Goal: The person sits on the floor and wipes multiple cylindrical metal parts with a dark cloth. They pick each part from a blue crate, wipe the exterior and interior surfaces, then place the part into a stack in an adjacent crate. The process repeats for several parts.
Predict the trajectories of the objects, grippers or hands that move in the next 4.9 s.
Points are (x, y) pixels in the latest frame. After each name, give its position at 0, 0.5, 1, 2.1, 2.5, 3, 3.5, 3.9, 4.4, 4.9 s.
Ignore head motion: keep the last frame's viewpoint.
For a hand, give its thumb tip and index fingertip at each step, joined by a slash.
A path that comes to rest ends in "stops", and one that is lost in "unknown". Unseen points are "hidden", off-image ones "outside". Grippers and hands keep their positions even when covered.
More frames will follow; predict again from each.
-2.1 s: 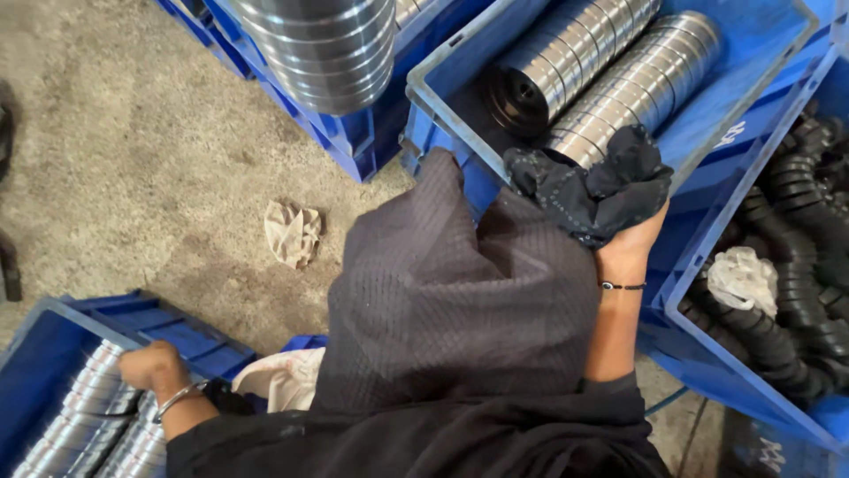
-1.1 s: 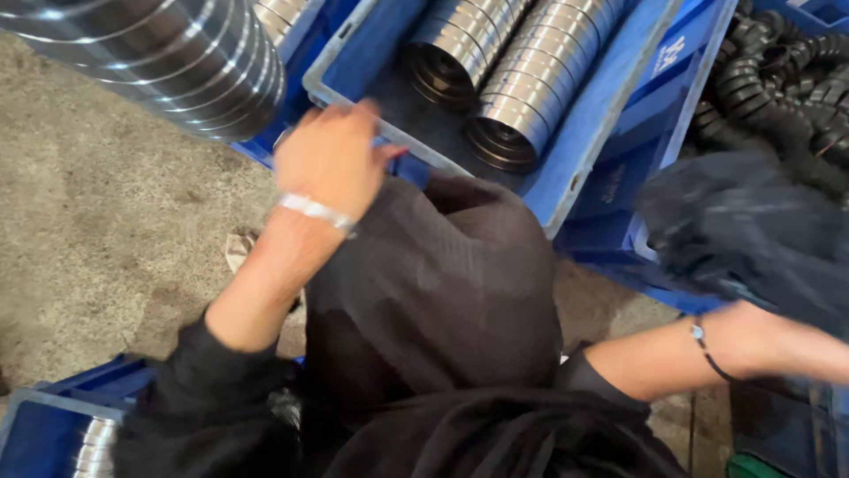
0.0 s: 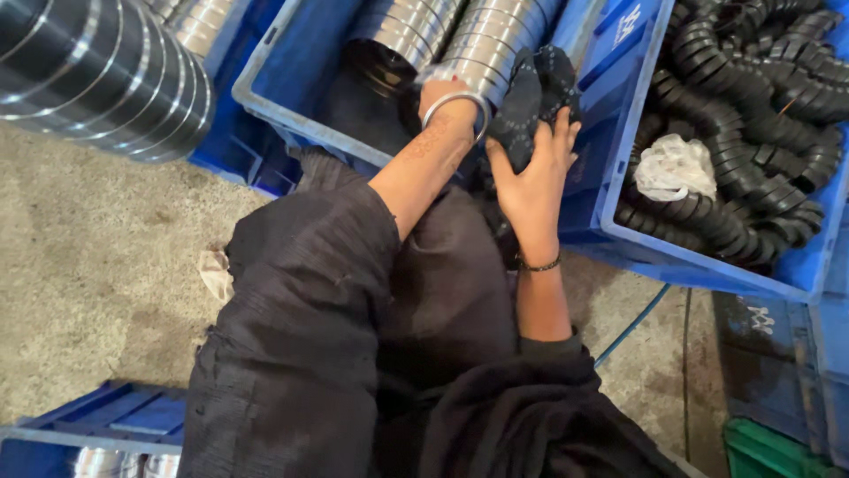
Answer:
dark patterned cloth: (531, 113) (526, 120) (483, 120) (477, 169) (496, 155) (484, 180) (519, 149) (489, 187) (591, 130) (445, 103)
shiny steel drum-shaped part: (460, 86) (454, 56) (431, 72) (491, 56) (454, 80) (529, 105) (486, 102) (525, 120) (438, 87) (376, 75)
left hand: (467, 87)/(458, 103) (411, 5)/(430, 28) (394, 1)/(410, 53) outside/(401, 39) (417, 9)/(414, 58) (414, 17)/(445, 22) (451, 46)/(448, 63) (396, 8)/(412, 7) (360, 29)/(454, 14) outside
right hand: (488, 143)/(535, 115) (531, 131)/(559, 111) (560, 42)/(550, 25) (556, 30)/(547, 72) (539, 19)/(548, 65) (518, 55)/(517, 77) (601, 50)/(606, 68) (551, 68)/(537, 65) (679, 134)/(672, 88) (395, 184)/(374, 156)

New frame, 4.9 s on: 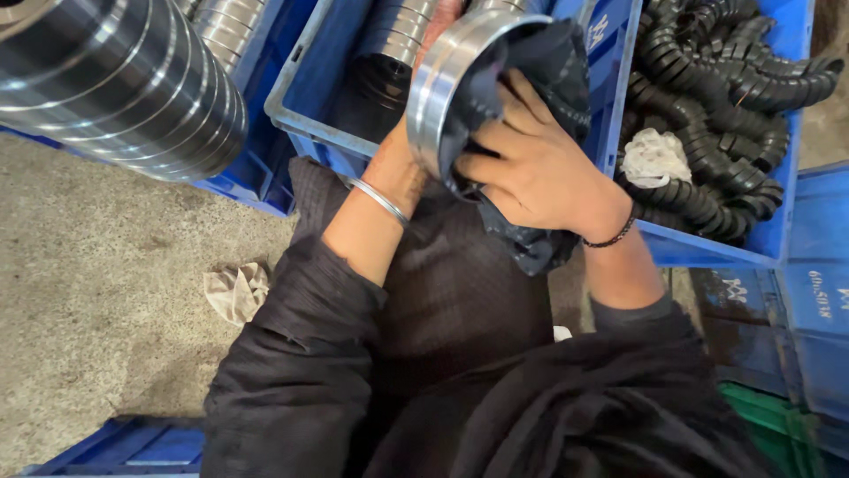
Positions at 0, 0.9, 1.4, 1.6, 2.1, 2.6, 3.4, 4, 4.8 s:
dark patterned cloth: (531, 113) (521, 122) (480, 79) (467, 86) (500, 108) (488, 227) (505, 226) (503, 213) (509, 208)
shiny steel drum-shaped part: (467, 93) (473, 75) (419, 79) (419, 78) (461, 89) (494, 134) (494, 140) (497, 126) (503, 125)
left hand: (466, 20)/(517, 5) (488, 57)/(504, 29) (457, 37)/(473, 13) (464, 36)/(486, 17) (460, 28)/(493, 20) (547, 80)/(549, 99) (484, 22)/(545, 93) (527, 14)/(552, 74) (516, 62)/(496, 39)
right hand: (482, 184)/(466, 161) (501, 96)/(516, 42) (443, 161)/(457, 113) (422, 166)/(457, 69) (411, 192)/(452, 112) (609, 118)/(549, 75) (615, 104)/(532, 79) (610, 107)/(521, 80) (605, 104)/(518, 69)

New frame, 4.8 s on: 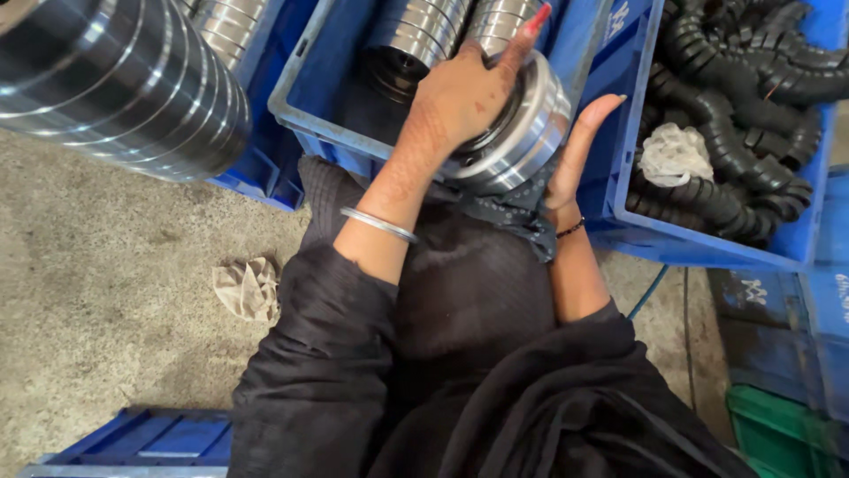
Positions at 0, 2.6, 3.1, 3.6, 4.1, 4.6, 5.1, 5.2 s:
dark patterned cloth: (515, 212) (506, 132) (506, 128) (507, 133) (516, 148) (549, 130) (549, 140) (545, 139)
shiny steel drum-shaped part: hidden (459, 89) (459, 89) (459, 89) (463, 111) (470, 104) (501, 73) (503, 70)
right hand: (620, 107)/(529, 68) (565, 105)/(542, 75) (554, 132)/(553, 83) (494, 130)/(526, 121) (519, 124)/(541, 126) (535, 135)/(574, 122) (504, 159)/(595, 116) (505, 161)/(594, 117)

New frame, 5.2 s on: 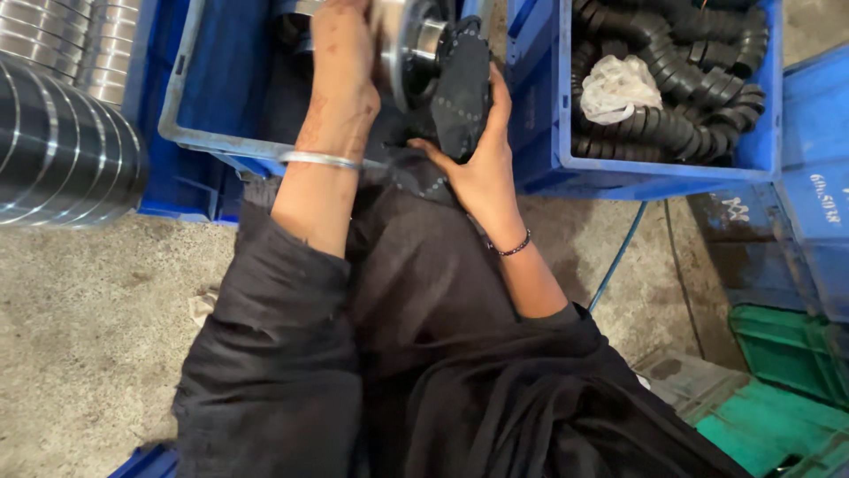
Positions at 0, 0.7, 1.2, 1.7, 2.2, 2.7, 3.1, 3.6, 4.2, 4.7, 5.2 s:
dark patterned cloth: (454, 109) (556, 75) (426, 47) (488, 69) (491, 106) (463, 46) (505, 60) (620, 34) (450, 40) (466, 9) (501, 30)
shiny steel drum-shaped part: (405, 42) (352, 43) (397, 55) (456, 86) (453, 65) (433, 102) (431, 79) (399, 97) (354, 105) (376, 89) (429, 96)
left hand: outside/(372, 10) outside/(291, 31) (383, 26)/(397, 61) (344, 11)/(388, 75) outside/(400, 42) (335, 16)/(347, 56) (304, 42)/outside (272, 47)/(365, 13) (296, 10)/outside (328, 18)/outside (367, 36)/outside
right hand: (421, 143)/(498, 72) (555, 79)/(611, 38) (384, 52)/(398, 21) outside/(440, 15) outside (489, 12)/(460, 39) (576, 46)/(510, 40) (752, 8)/outside (391, 151)/(373, 116) (405, 137)/(371, 91) (410, 159)/(395, 116)

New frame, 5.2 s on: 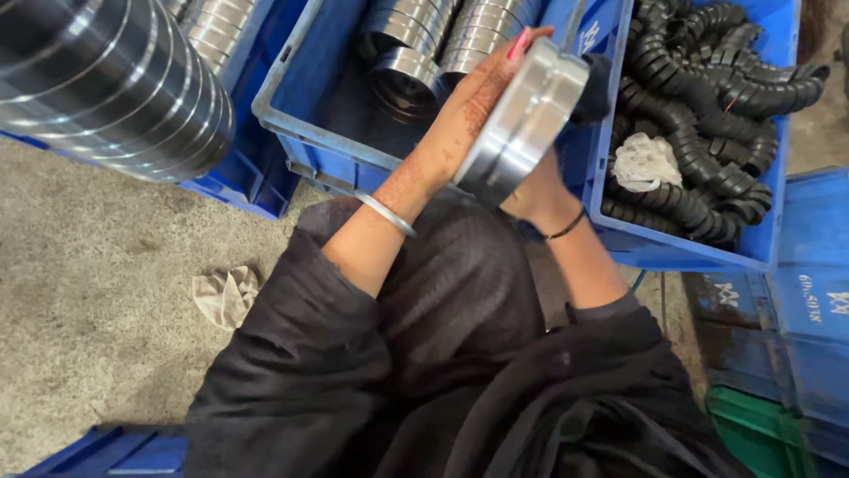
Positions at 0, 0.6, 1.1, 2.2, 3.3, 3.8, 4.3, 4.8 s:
dark patterned cloth: (593, 86) (586, 122) (580, 152) (525, 85) (497, 128) (518, 218) (509, 205) (538, 223)
shiny steel drum-shaped part: (524, 122) (522, 94) (485, 89) (469, 92) (480, 76) (494, 77) (488, 87) (494, 105)
left hand: (511, 58)/(547, 23) (507, 47)/(514, 6) (488, 53)/(508, 35) (505, 99)/(510, 66) (498, 92)/(498, 58) (502, 93)/(504, 63) (482, 64)/(495, 52) (480, 33)/(514, 36)
right hand: (477, 173)/(477, 133) (490, 137)/(491, 108) (613, 108)/(596, 90) (518, 136)/(502, 106) (503, 152)/(496, 122) (491, 114)/(485, 89) (503, 133)/(497, 120) (526, 145)/(529, 141)

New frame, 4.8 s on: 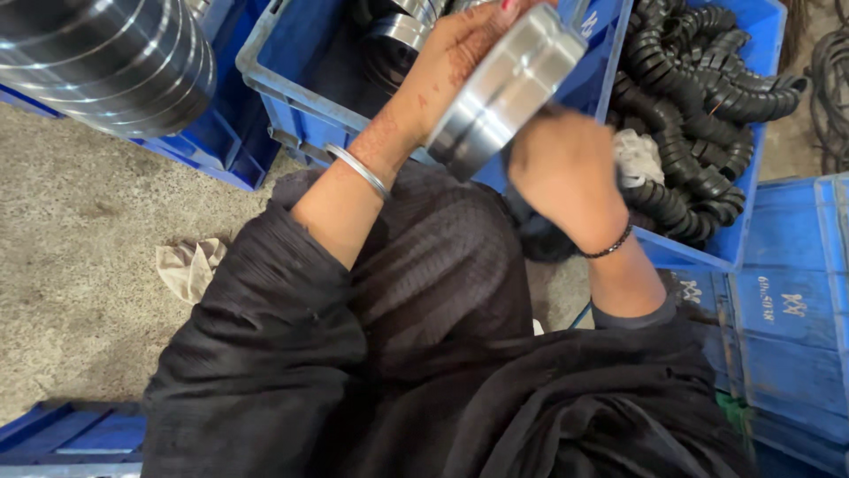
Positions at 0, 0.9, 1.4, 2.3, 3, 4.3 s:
dark patterned cloth: (537, 219) (586, 191) (567, 138) (520, 216) (604, 222) (585, 269)
shiny steel drum-shaped part: (504, 93) (558, 78) (526, 59) (607, 89) (567, 163) (626, 210)
shiny steel drum-shaped part: (393, 50) (393, 50) (393, 50) (393, 50) (393, 50) (430, 66)
left hand: (498, 14)/(531, 22) outside outside (608, 161)/(584, 85) (599, 106)/(557, 126) (400, 18)/(411, 29)
right hand: (532, 137)/(535, 134) (629, 102)/(613, 63) (602, 106)/(623, 62) (584, 131)/(562, 116) (556, 216)/(599, 163) (589, 242)/(617, 235)

